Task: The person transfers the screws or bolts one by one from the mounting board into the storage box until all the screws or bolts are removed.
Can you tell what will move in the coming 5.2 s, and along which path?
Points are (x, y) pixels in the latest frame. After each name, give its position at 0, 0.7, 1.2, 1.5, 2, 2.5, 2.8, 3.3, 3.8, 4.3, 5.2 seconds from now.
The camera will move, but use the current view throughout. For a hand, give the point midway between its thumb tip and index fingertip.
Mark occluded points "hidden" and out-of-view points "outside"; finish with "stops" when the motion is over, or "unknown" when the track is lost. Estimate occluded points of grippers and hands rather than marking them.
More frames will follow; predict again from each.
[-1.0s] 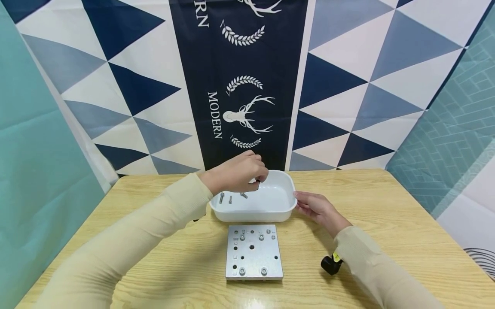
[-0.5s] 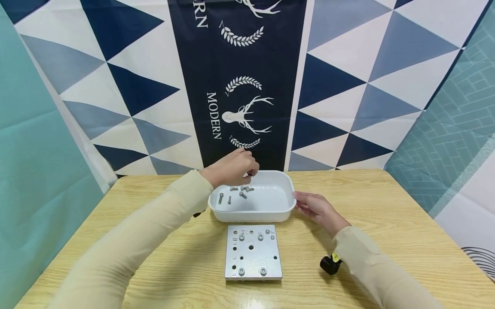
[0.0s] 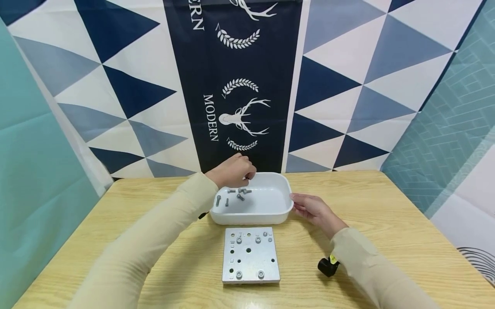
black screw: (245, 179) (244, 197) stops
small silver screw: (270, 239) (270, 239) (270, 239) (270, 239) (271, 240) hidden hidden hidden (271, 239) (265, 228) (255, 210)
left hand: (255, 180) (258, 181) (266, 204) (274, 219) (280, 240) (279, 242) (281, 242) (280, 240) (280, 236) (279, 230) (265, 208)

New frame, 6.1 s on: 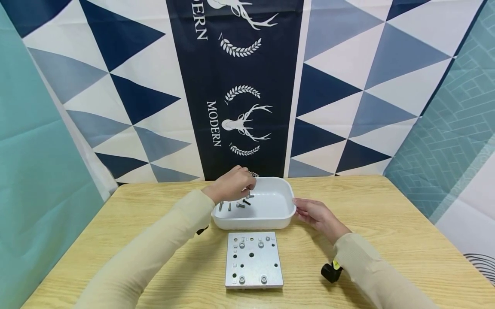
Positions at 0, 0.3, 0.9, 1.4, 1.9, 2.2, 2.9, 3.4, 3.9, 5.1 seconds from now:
small silver screw: (268, 239) (268, 239) (268, 239) (268, 239) (268, 239) (268, 239) (268, 237) (268, 237) (268, 236) (261, 216)
left hand: (258, 191) (257, 187) (261, 184) (267, 198) (275, 219) (280, 229) (278, 238) (278, 239) (280, 235) (272, 212)

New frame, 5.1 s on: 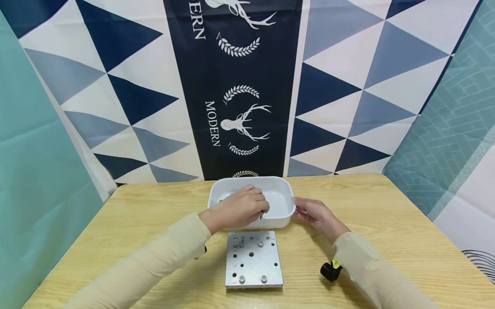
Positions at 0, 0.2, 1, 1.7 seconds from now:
small silver screw: (261, 216) (257, 209) (248, 190) (247, 198)
left hand: (272, 212) (268, 205) (260, 190) (254, 183)

